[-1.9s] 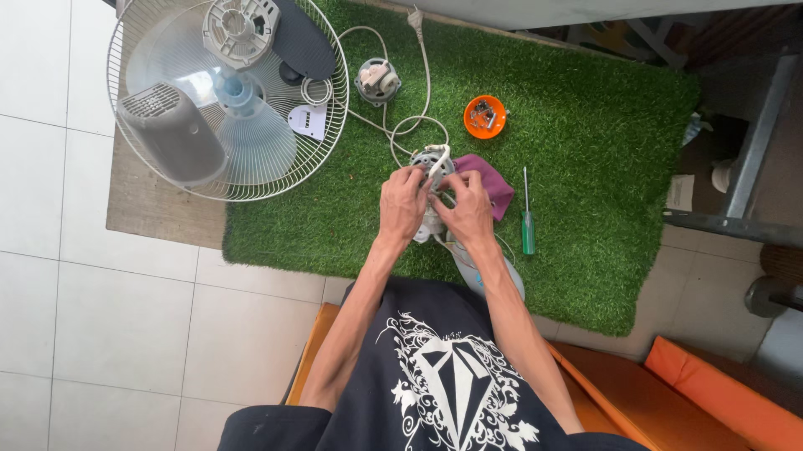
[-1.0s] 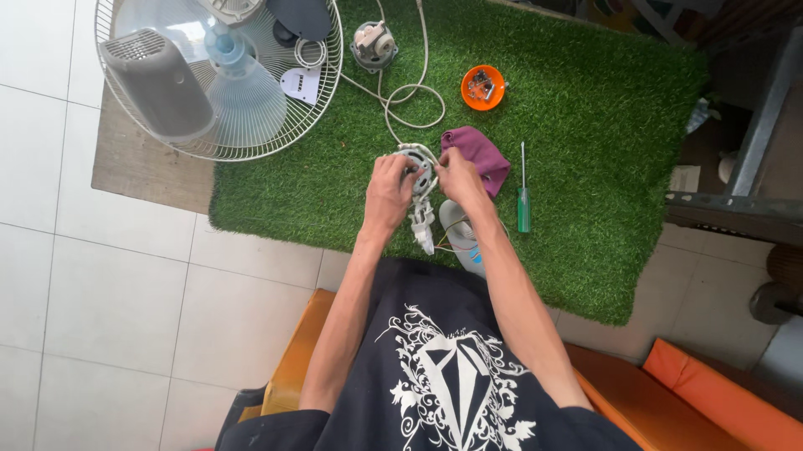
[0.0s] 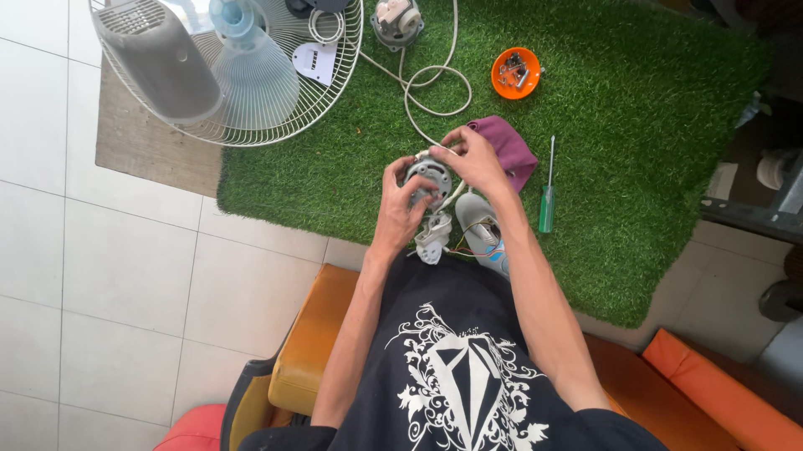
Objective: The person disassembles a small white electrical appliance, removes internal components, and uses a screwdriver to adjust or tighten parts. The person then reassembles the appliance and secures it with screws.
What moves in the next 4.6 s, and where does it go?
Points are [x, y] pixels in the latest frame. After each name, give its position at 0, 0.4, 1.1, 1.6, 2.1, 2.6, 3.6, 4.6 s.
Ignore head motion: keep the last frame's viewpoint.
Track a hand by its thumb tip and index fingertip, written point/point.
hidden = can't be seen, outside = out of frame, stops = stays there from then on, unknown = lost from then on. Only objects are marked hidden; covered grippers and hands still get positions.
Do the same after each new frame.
gray fan motor with white neck joint and wiring: [427, 183] [420, 159] [412, 150] [414, 151] [411, 149] [414, 158] [396, 159] [424, 183]
white fan base with blue control panel: [486, 236] [486, 236] [506, 242] [488, 236] [491, 236] [488, 230] stops
left hand: [433, 200]/[432, 186] [428, 161]/[422, 153] [412, 139]/[406, 134] [416, 141]/[411, 135] [428, 159]/[406, 136] [428, 178]/[412, 146] [413, 177]/[389, 157] [434, 210]/[430, 180]
right hand: [437, 153]/[448, 146] [446, 159]/[453, 156] [443, 206]/[466, 159] [474, 159]/[476, 182] [430, 217]/[457, 171] [462, 140]/[463, 129] [436, 154]/[439, 162] [430, 154]/[430, 154]

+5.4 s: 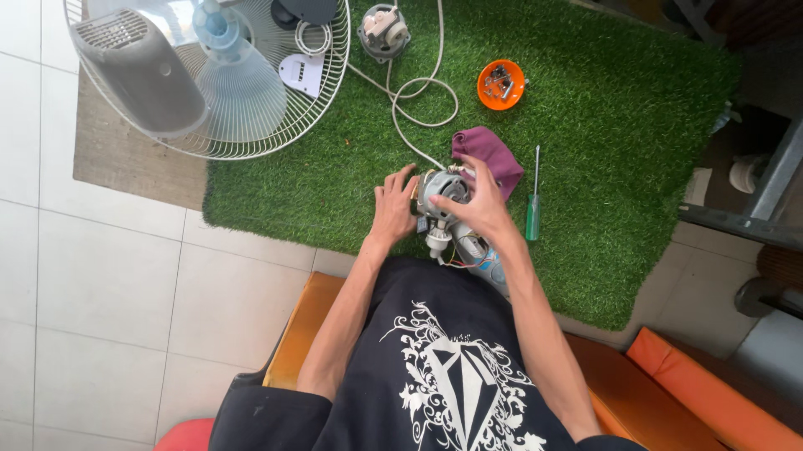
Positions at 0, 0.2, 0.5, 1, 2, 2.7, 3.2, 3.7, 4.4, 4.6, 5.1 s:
gray fan motor with white neck joint and wiring: [442, 195] [440, 196] [435, 199] [450, 196] [439, 199] [420, 180] [421, 154] [417, 156] stops
left hand: [416, 215]/[418, 179] [412, 210]/[421, 177] [411, 237]/[405, 179] [446, 204]/[435, 166] [429, 165]/[427, 171] [387, 161]/[419, 161] [386, 142]/[417, 136] [411, 158]/[410, 144] [408, 161]/[413, 145] [406, 153]/[417, 144] [384, 148]/[428, 144]
right hand: [436, 200]/[464, 157] [433, 202]/[461, 166] [452, 191]/[449, 180] [473, 189]/[467, 178] [455, 197]/[457, 187] [445, 194]/[445, 184] [437, 205]/[433, 181] [443, 188]/[439, 180] [443, 195]/[431, 195] [439, 194]/[427, 195] [437, 201]/[440, 187]

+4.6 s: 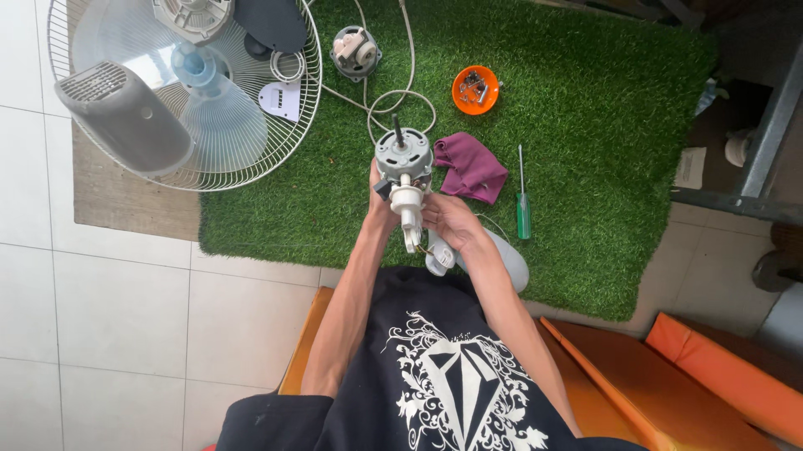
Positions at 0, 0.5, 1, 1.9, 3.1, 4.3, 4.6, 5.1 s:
gray fan motor with white neck joint and wiring: [403, 157] [397, 159] [397, 174] [408, 176] [393, 172] [416, 183] [415, 172] [407, 171]
left hand: [389, 157]/[400, 147] [368, 155]/[410, 146] [371, 159]/[404, 159] [410, 176]/[401, 157] [386, 172]/[384, 160] [412, 188]/[407, 172] [407, 176]/[403, 162] [400, 173]/[399, 159]
right hand: [427, 194]/[416, 196] [424, 200]/[426, 186] [446, 173]/[441, 174] [433, 182]/[428, 162] [406, 214]/[404, 201] [422, 205]/[416, 205] [420, 198]/[412, 197] [426, 196]/[436, 189]

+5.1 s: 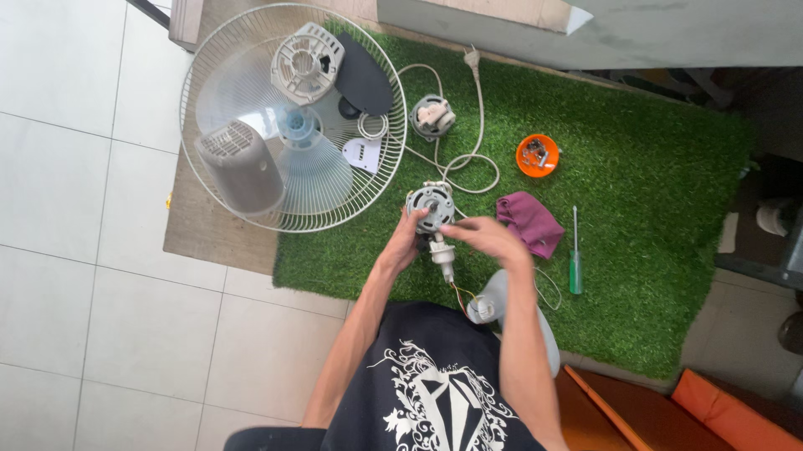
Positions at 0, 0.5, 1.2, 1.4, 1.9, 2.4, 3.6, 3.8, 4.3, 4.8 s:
gray fan motor with white neck joint and wiring: [430, 208] [427, 205] [433, 199] [439, 203] [440, 209] [440, 207] [434, 210] [431, 209] [436, 206] [448, 220]
gray motor end cover with gearbox: [433, 116] [433, 110] [484, 201] [493, 213] [473, 225] [459, 226] [450, 217] [445, 218] [452, 216] [471, 248]
left hand: [424, 209]/[424, 198] [421, 206]/[425, 197] [426, 200]/[425, 193] [432, 204]/[429, 199] [444, 211]/[429, 200] [438, 208]/[427, 196] [426, 198]/[430, 197] [422, 200]/[428, 197] [430, 197]/[427, 197] [452, 222]/[435, 204]
right hand: [445, 230]/[455, 226] [437, 141]/[438, 101] [516, 207]/[502, 195] [530, 216]/[507, 208] [479, 226]/[497, 206] [459, 229]/[477, 206] [449, 216]/[473, 194] [445, 224]/[461, 198] [449, 212]/[478, 196] [469, 249]/[490, 244]

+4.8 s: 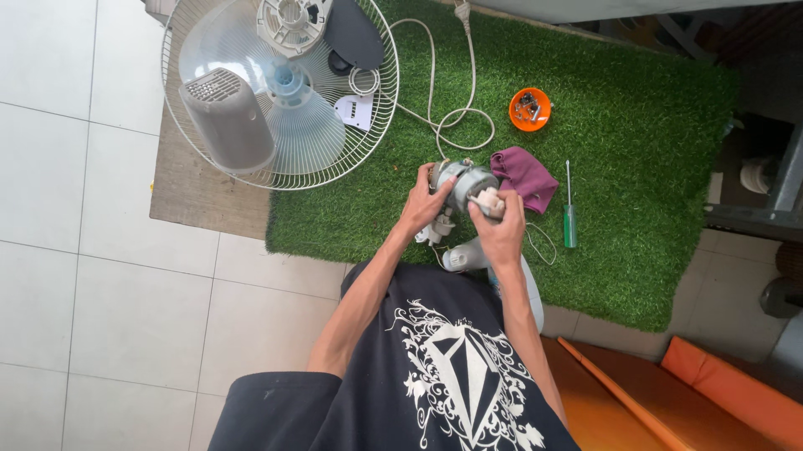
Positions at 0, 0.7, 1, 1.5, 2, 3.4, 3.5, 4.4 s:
gray motor end cover with gearbox: [477, 193] [474, 203] [476, 212] [468, 211] [470, 206] [490, 163] [490, 160] [493, 134]
left hand: [452, 180]/[433, 164] [457, 183]/[436, 169] [461, 192]/[437, 171] [455, 189]/[430, 168] [452, 185]/[427, 166] [442, 191]/[410, 164] [439, 192]/[412, 165] [459, 183]/[454, 180]
right hand: [471, 205]/[492, 198] [473, 225]/[487, 206] [470, 221]/[490, 210] [467, 231]/[485, 214] [489, 196]/[477, 210] [506, 167]/[482, 154] [507, 164]/[487, 149] [527, 131]/[487, 116]

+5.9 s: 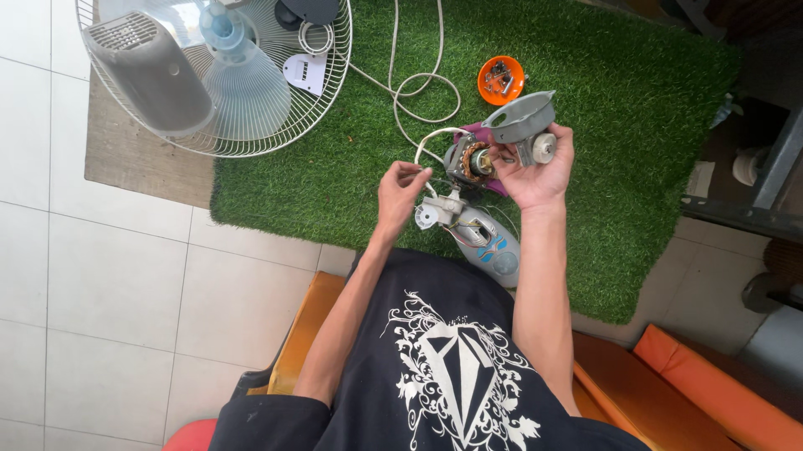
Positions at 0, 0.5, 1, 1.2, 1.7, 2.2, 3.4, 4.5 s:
gray motor end cover with gearbox: [523, 125] [498, 129] [511, 129] [514, 128] [519, 131] [521, 134] [515, 133] [498, 138]
left hand: [428, 171]/[420, 170] [486, 193]/[469, 153] [418, 162]/[426, 160] [414, 161]/[423, 160] [419, 161]/[431, 158] [415, 155]/[438, 161] [422, 144]/[418, 134] [482, 188]/[479, 149]
right hand: [557, 124]/[515, 116] [534, 124]/[500, 119] [545, 123]/[511, 118] [547, 124]/[512, 119] [552, 125]/[516, 121] [555, 127]/[524, 123] [549, 128]/[521, 123] [534, 133]/[508, 125]

